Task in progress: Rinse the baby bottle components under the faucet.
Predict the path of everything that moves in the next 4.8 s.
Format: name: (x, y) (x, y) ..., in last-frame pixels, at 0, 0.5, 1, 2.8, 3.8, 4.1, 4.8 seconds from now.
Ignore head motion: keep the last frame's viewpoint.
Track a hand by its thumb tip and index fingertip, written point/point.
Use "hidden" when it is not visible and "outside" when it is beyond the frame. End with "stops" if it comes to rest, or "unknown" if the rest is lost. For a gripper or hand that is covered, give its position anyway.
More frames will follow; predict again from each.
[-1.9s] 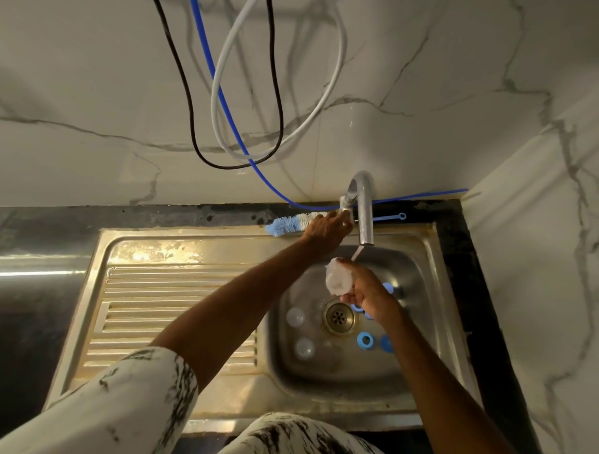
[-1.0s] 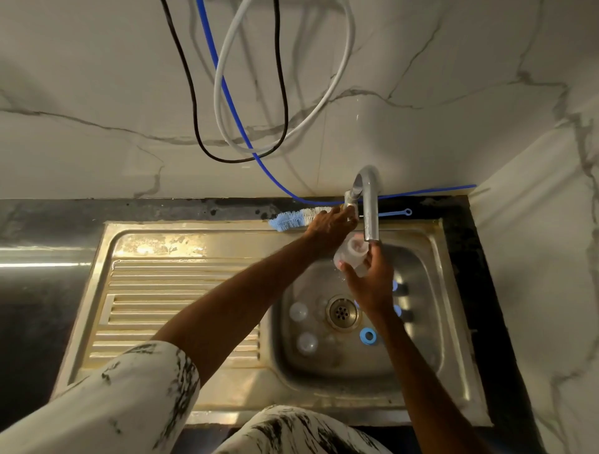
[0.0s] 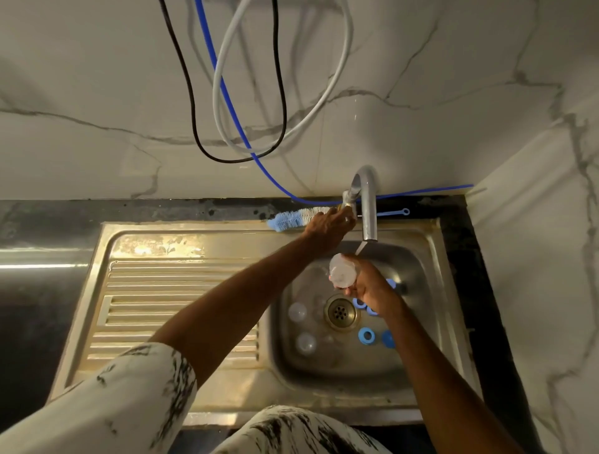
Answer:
clear baby bottle: (343, 271) (352, 254) (364, 261) (352, 238) (349, 257) (361, 263) (352, 259)
left hand: (338, 229)/(355, 216) (347, 245)/(336, 241) (370, 255)/(365, 255) (366, 244)/(351, 251) (350, 230)/(349, 245) (363, 252)/(344, 227) (335, 276)/(337, 249)
right hand: (340, 254)/(338, 265) (350, 254)/(345, 257) (355, 261)/(358, 263) (365, 241)/(346, 246) (356, 256)/(348, 255) (360, 252)/(346, 255) (340, 261)/(357, 248)

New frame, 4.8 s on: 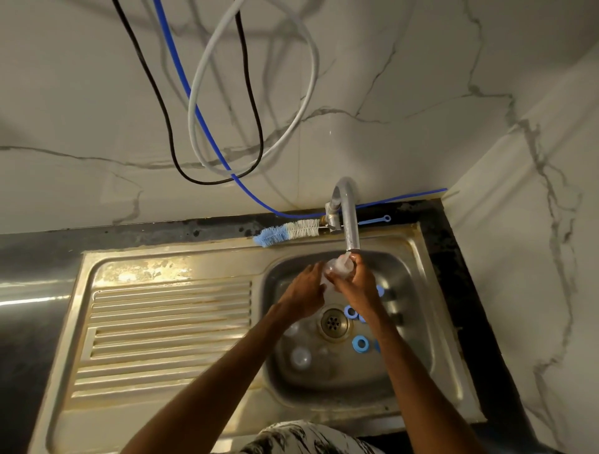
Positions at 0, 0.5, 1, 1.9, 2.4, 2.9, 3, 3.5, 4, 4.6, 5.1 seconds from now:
clear baby bottle: (339, 270) (338, 277) (332, 276) (304, 282) (165, 276) (158, 264) stops
left hand: (323, 287)/(323, 260) (323, 243)/(327, 228) (330, 248)/(337, 233) (309, 297)/(300, 270) (181, 284)/(162, 269) (170, 270)/(152, 259) (174, 274)/(150, 259) (207, 304)/(197, 274) (276, 318)/(281, 296) (283, 315)/(295, 293) (295, 289)/(307, 266)
right hand: (327, 272)/(342, 258) (337, 272)/(348, 263) (328, 267)/(337, 254) (311, 274)/(300, 295) (233, 279)/(225, 298) (211, 279)/(206, 293) (213, 281)/(208, 294) (276, 292)/(271, 286) (322, 326)/(320, 318) (317, 318)/(319, 322) (324, 294)/(327, 282)

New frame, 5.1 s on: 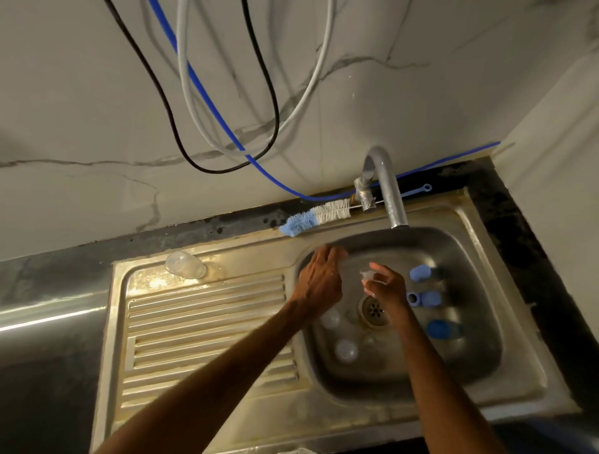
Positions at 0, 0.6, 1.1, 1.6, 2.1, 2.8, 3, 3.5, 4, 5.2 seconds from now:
clear silicone bottle nipple: (368, 277) (387, 242) (386, 245) (383, 237) (390, 250) (388, 242) (383, 240) (390, 236) (389, 237) (365, 256)
left hand: (333, 278)/(343, 251) (360, 228)/(370, 218) (360, 251)/(366, 233) (377, 255)/(382, 248) (392, 242)/(391, 245) (384, 262)/(374, 244) (388, 260)/(379, 244) (381, 244)/(388, 248) (375, 252)/(378, 243) (349, 258)/(357, 250)
right hand: (364, 280)/(367, 266) (382, 250)/(389, 233) (372, 255)/(384, 239) (372, 240)/(381, 243) (390, 246)/(383, 255) (374, 242)/(382, 246) (373, 240)/(386, 238) (388, 232)/(389, 234) (377, 243)/(384, 240) (370, 242)/(368, 262)

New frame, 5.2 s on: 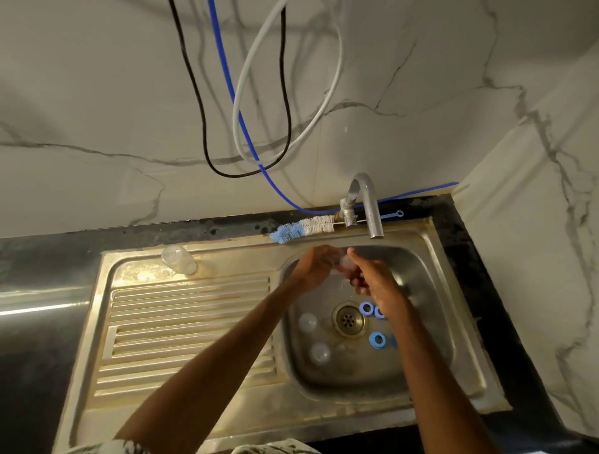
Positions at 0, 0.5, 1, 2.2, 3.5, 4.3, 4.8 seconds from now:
clear silicone bottle nipple: (345, 262) (312, 262) (294, 248) (211, 263) stops
periwinkle bottle collar ring: (366, 308) (366, 308) (366, 308) (366, 308) (367, 307) (353, 286) (354, 265)
left hand: (331, 264)/(339, 258) (309, 261)/(307, 272) (270, 257)/(276, 264) (220, 279)/(210, 275) (339, 298)/(344, 287) (332, 275)/(341, 256) (346, 242)/(356, 227)
right hand: (350, 251)/(347, 269) (329, 254)/(320, 266) (301, 253)/(304, 248) (213, 265)/(215, 254) (378, 313)/(375, 311) (353, 283)/(355, 277) (348, 266)/(354, 257)

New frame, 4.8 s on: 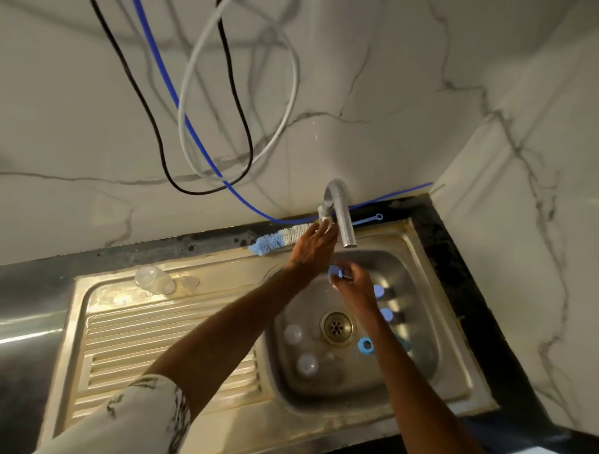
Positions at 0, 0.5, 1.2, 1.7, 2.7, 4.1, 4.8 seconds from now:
periwinkle bottle collar ring: (336, 272) (332, 270) (337, 261) (348, 257) (344, 262) (340, 259) (339, 254)
left hand: (325, 250)/(334, 234) (321, 260)/(327, 239) (329, 253)/(341, 264) (347, 257)/(356, 263) (345, 267)/(345, 262) (343, 272)/(344, 254) (339, 267)/(348, 258)
right hand: (329, 275)/(334, 265) (333, 268)/(333, 263) (340, 269)/(337, 265) (347, 265)/(347, 265) (351, 274)/(348, 268) (341, 258)/(345, 257) (340, 264)/(341, 255)

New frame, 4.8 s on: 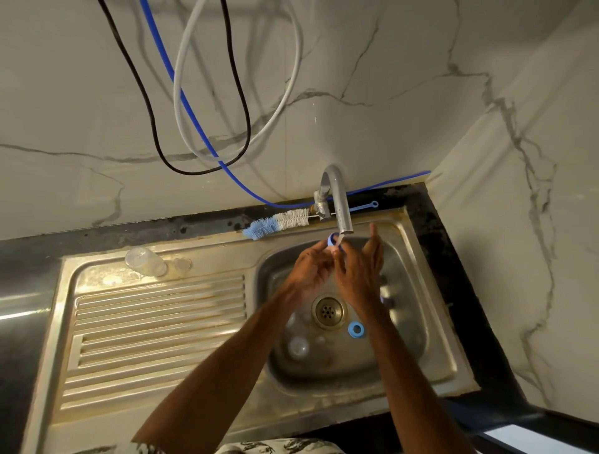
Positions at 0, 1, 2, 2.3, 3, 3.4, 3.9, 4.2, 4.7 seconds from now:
periwinkle bottle collar ring: (334, 241) (335, 245) (325, 262) (299, 271) (206, 260) stops
left hand: (333, 253)/(343, 244) (314, 239)/(321, 235) (295, 261)/(306, 249) (260, 288)/(269, 280) (191, 304)/(189, 293) (199, 292)/(199, 281) (219, 293)/(220, 280) (286, 280)/(285, 270) (320, 275)/(330, 261)
right hand: (334, 250)/(336, 242) (332, 251)/(338, 242) (311, 269)/(322, 251) (293, 281)/(298, 277) (196, 274)/(205, 255) (205, 267)/(208, 253) (230, 267)/(234, 254) (292, 270)/(294, 265) (364, 295)/(366, 278)

